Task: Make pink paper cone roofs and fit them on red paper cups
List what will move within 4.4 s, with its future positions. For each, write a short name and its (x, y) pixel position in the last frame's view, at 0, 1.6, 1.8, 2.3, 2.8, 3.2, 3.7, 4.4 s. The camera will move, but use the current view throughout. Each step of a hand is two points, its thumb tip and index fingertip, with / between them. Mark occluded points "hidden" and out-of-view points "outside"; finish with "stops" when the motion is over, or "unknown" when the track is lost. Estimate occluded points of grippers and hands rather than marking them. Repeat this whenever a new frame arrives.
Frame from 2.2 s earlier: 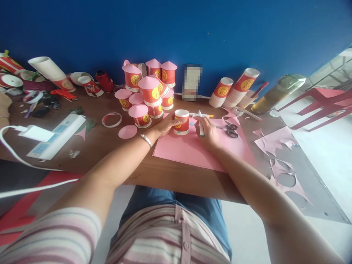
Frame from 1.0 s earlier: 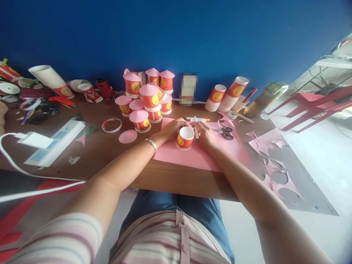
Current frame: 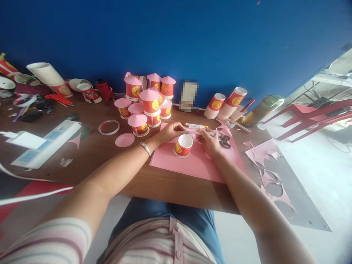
white marker with green end: (201, 132) (195, 127) stops
white marker with orange end: (197, 126) (197, 126) (197, 125) (202, 121) (198, 126) (209, 123) stops
orange marker cap: (187, 125) (187, 125) (187, 124) (189, 125) (181, 128) (179, 128) (180, 131) hidden
left hand: (189, 134)/(185, 132) (182, 131)/(183, 130) (183, 131)/(184, 130) (186, 128)/(186, 124) (187, 130)/(186, 128) (184, 129)/(183, 130) (180, 133)/(184, 132) (186, 149)/(191, 138)

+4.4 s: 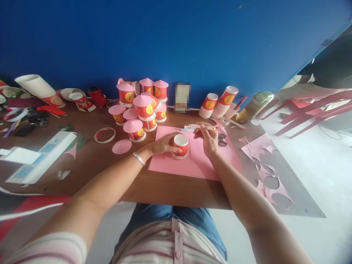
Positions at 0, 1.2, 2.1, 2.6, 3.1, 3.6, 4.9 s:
red paper cup with gold emblem: (180, 147) (169, 133) (177, 135) (175, 142) (174, 139) stops
white marker with orange end: (203, 127) (196, 132) (202, 147) (189, 154) (194, 156) (194, 155) (190, 148)
left hand: (182, 152)/(187, 140) (166, 123)/(179, 132) (172, 124)/(182, 126) (176, 129)/(184, 131) (178, 131)/(180, 127) (181, 130)/(182, 132) (180, 129)/(181, 132)
right hand: (202, 124)/(197, 124) (191, 133)/(187, 128) (192, 149)/(191, 149) (181, 157)/(180, 158) (186, 155)/(184, 155) (187, 155)/(185, 154) (185, 148)/(181, 147)

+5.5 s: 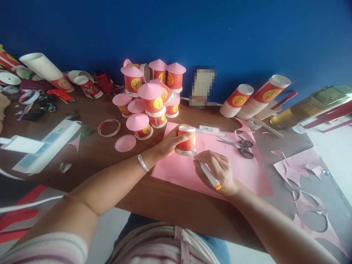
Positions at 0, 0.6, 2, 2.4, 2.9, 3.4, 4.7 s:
white marker with orange end: (208, 172) (206, 172) (206, 174) (205, 176) (204, 177) (204, 178) (207, 179)
right hand: (198, 159)/(194, 161) (197, 159)/(194, 161) (197, 160)/(194, 164) (197, 162)/(194, 166) (197, 164)/(193, 168) stops

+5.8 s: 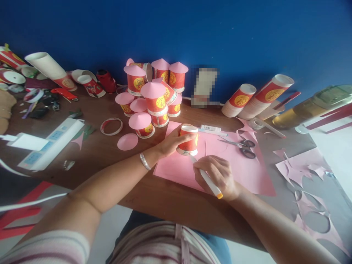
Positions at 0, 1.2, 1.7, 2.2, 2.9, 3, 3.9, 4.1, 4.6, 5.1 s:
white marker with orange end: (208, 180) (211, 173) (210, 173) (210, 177) (206, 181) (207, 181) (214, 176) (212, 175) (210, 174) (212, 171)
left hand: (196, 135)/(196, 133) (196, 135)/(197, 134) (196, 135)/(197, 135) (196, 134)/(197, 134) (190, 129)/(195, 127) (190, 129)/(195, 126) (194, 133)/(196, 131) (194, 134)/(196, 130) stops
right hand: (197, 165)/(195, 169) (201, 158)/(197, 161) (201, 158)/(197, 162) (200, 162)/(197, 167) (195, 169)/(193, 174) (195, 169)/(192, 174) (200, 164)/(198, 166) (199, 163)/(197, 166) (198, 163)/(196, 167) (201, 159)/(198, 163)

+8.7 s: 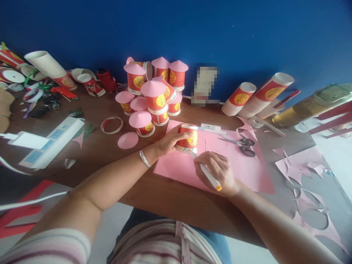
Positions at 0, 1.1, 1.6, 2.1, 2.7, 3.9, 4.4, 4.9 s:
white marker with orange end: (208, 175) (206, 175) (209, 178) (208, 176) (213, 172) (213, 168) (213, 166) (210, 169)
right hand: (199, 161)/(196, 165) (198, 162)/(194, 165) (197, 163)/(194, 168) (197, 166)/(193, 170) (200, 161)/(198, 164) (202, 157)/(198, 160) (202, 155)/(199, 158) (200, 158)/(196, 160)

